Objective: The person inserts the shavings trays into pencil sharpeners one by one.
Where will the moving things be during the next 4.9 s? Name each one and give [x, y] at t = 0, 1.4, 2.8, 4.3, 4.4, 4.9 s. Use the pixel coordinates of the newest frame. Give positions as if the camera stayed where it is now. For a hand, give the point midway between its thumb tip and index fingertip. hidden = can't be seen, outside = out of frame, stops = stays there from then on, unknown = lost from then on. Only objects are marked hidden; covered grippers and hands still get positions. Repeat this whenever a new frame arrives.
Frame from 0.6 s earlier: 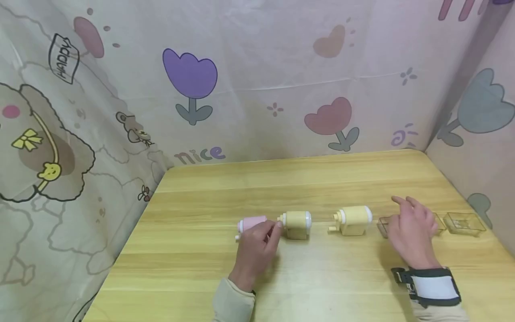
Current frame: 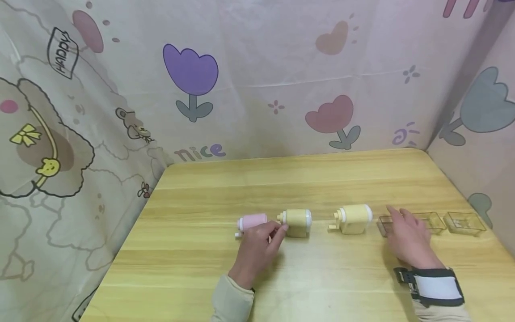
pink pencil sharpener: [252, 223] [252, 223] [256, 224] [288, 244] stops
clear pinkish shavings tray: [387, 225] [372, 241] [364, 248] stops
left hand: [280, 235] [278, 234] [259, 224] [287, 246] stops
right hand: [389, 220] [368, 246] [364, 254] stops

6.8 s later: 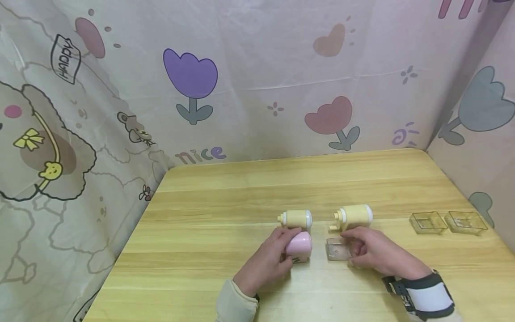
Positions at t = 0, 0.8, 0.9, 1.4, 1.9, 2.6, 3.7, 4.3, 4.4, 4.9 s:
pink pencil sharpener: [298, 246] [305, 248] stops
clear pinkish shavings tray: [339, 250] [333, 252] [333, 252] [328, 252] [326, 254] [326, 255] stops
right hand: [341, 252] [337, 253] [336, 253] [330, 255] [326, 256] [322, 257] [318, 255] [317, 256] stops

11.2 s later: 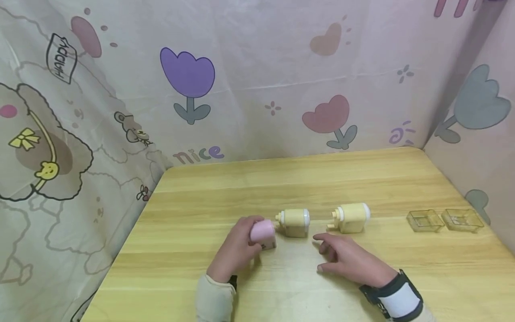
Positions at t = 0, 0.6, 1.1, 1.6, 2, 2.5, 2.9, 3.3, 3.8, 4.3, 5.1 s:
clear yellow shavings tray: [425, 221] [425, 221] [425, 221] [425, 221] [417, 220] [416, 220] [414, 221] [412, 222] [409, 224] [403, 226] [393, 236]
left hand: [257, 236] [267, 224] [289, 240] [294, 244] [296, 246] [297, 246] [296, 247] stops
right hand: [312, 256] [326, 256] [377, 216] [413, 210] [416, 217] [420, 219] [424, 221] [423, 223] [412, 223] [403, 226] [392, 238]

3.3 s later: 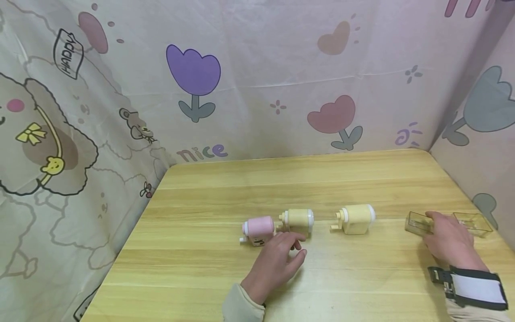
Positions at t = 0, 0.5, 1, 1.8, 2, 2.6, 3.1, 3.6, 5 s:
clear yellow shavings tray: [419, 224] [416, 226] [409, 229] [399, 239] [394, 241] [385, 257] [372, 265] [356, 270] [340, 269]
left hand: [301, 248] [301, 249] [300, 249] [300, 250] [300, 249] [299, 247] [300, 243] [298, 231] [291, 229]
right hand: [429, 226] [418, 226] [409, 228] [397, 240] [394, 245] [388, 260] [376, 268] [359, 274] [342, 276]

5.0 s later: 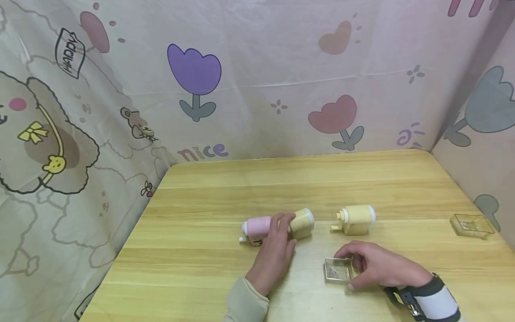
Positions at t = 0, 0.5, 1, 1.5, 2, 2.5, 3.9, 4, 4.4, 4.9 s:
yellow pencil sharpener: [299, 224] [301, 235] [303, 247] stops
clear yellow shavings tray: [339, 270] [339, 269] [339, 264] [337, 262] [336, 258] [332, 258] [325, 254] stops
left hand: [291, 230] [291, 235] [292, 246] [301, 247] stops
right hand: [341, 277] [342, 276] [341, 271] [339, 268] [338, 264] [334, 262] [323, 258] stops

